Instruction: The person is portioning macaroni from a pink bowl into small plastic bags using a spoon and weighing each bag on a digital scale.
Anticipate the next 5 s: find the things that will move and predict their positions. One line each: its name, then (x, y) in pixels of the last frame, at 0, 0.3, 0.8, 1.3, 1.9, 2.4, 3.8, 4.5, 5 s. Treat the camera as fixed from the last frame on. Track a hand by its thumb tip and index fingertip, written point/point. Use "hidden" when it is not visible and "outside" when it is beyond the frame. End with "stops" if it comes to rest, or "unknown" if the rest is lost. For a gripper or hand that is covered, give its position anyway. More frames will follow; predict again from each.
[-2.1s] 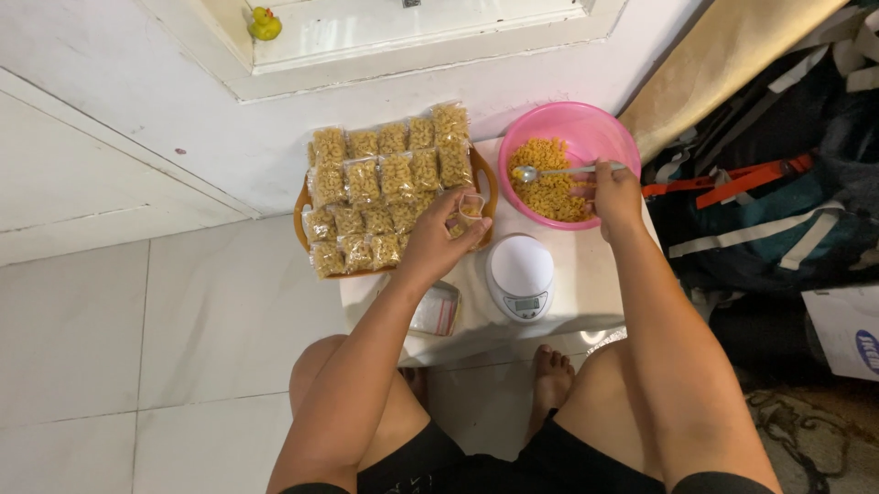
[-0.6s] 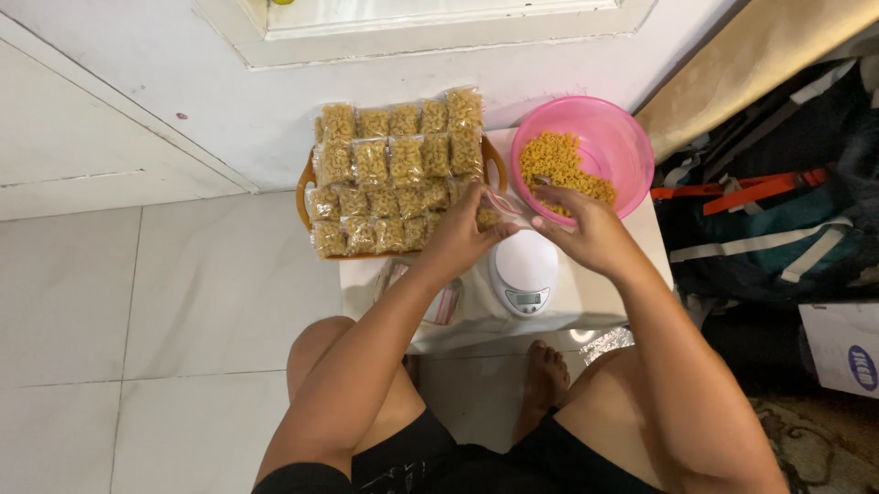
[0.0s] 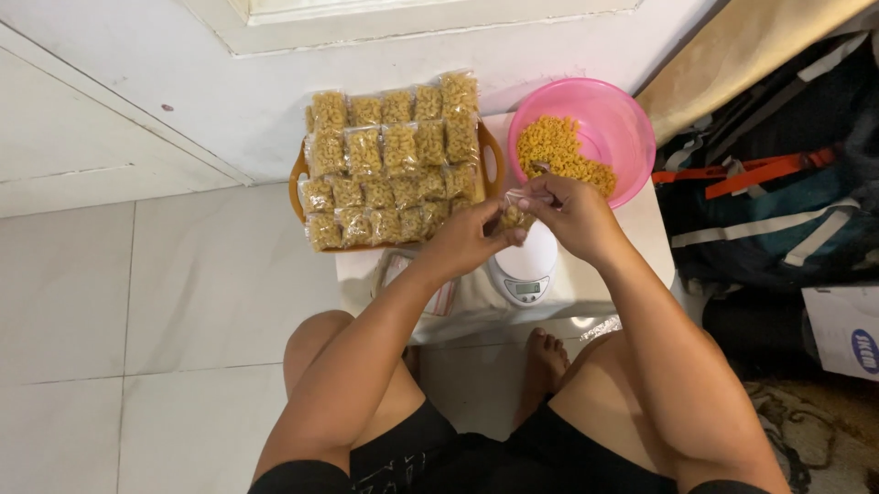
small clear zip bag of macaroni: (514, 213) (514, 220) (515, 213) (516, 203) (521, 215) (528, 234) (518, 250) (501, 234) (496, 211)
left hand: (529, 237)/(515, 220) (523, 219)/(515, 221) (527, 244)/(521, 218) (532, 227)/(513, 226) (531, 234)/(525, 223) (492, 248)/(488, 203) (490, 249)/(490, 217) (505, 260)/(489, 218) (526, 234)/(509, 187)
right hand: (519, 206)/(521, 192) (518, 206)/(521, 192) (519, 217)/(521, 184) (521, 213)/(528, 165) (531, 199)/(529, 169) (530, 219)/(526, 208) (533, 223)/(520, 208) (516, 229)/(520, 226) (505, 215)/(520, 219)

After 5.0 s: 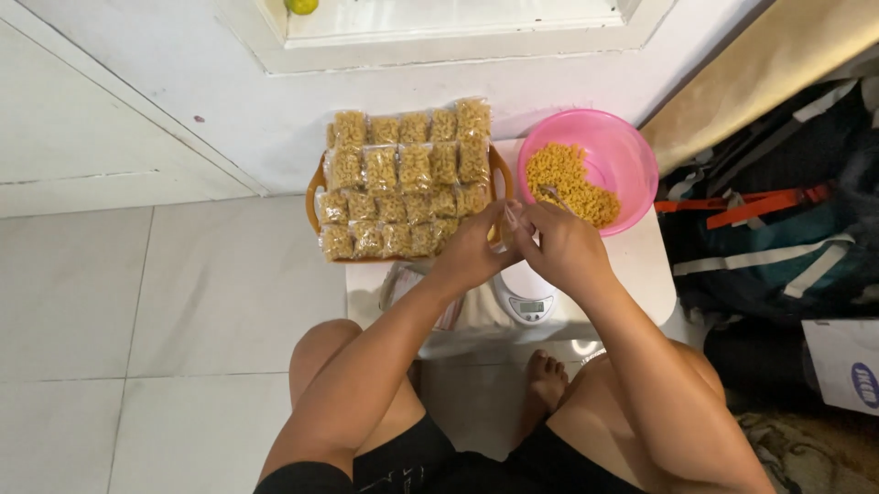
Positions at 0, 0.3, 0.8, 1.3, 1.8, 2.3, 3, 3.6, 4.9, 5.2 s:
metal spoon: (558, 199) (563, 198) (568, 196) (595, 176) (559, 215) (561, 207) (575, 199) (604, 166) (557, 199) (557, 199)
small clear zip bag of macaroni: (507, 228) (505, 221) (494, 214) (500, 225) (501, 234) (498, 233) (500, 227) (496, 222) (526, 236) (523, 245)
left hand: (535, 251)/(520, 206) (527, 234)/(517, 199) (518, 223)/(504, 200) (526, 239)/(507, 206) (530, 247)/(509, 209) (530, 248)/(510, 205) (528, 244)/(507, 201) (499, 207)/(505, 195) (536, 253)/(529, 228) (531, 271)/(523, 232)
right hand: (514, 233)/(529, 237) (555, 199)/(560, 197) (581, 222)/(579, 205) (655, 160)/(628, 173) (592, 200)/(576, 210) (609, 175)/(583, 194) (630, 165)/(599, 185) (615, 178)/(614, 173) (534, 231)/(536, 201) (535, 241)/(534, 224)

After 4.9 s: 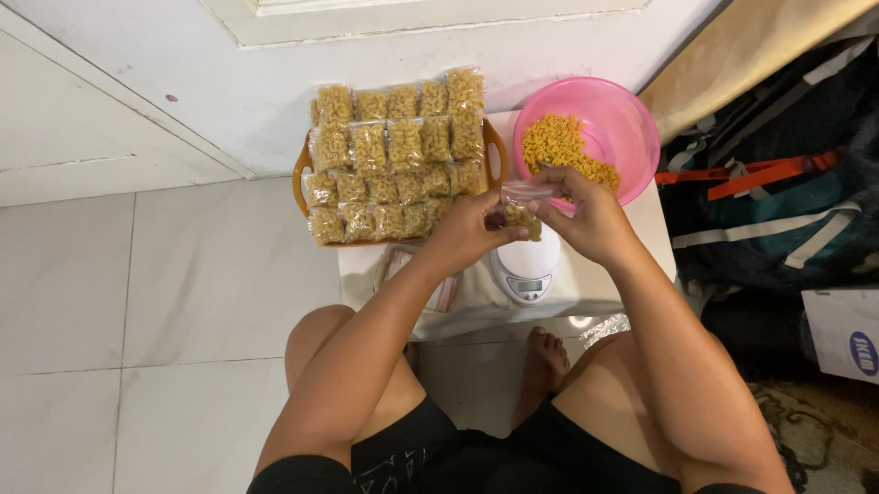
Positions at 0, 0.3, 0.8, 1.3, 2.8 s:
small clear zip bag of macaroni: (522, 214) (519, 224) (531, 253) (527, 246) (493, 203)
left hand: (533, 231)/(525, 205) (528, 250)/(518, 209) (501, 254)/(502, 222) (501, 252)/(497, 221) (489, 189)/(490, 172)
right hand: (530, 208)/(531, 175) (531, 218)/(530, 200) (533, 235)/(527, 231) (538, 219)/(530, 202) (503, 192)/(507, 165)

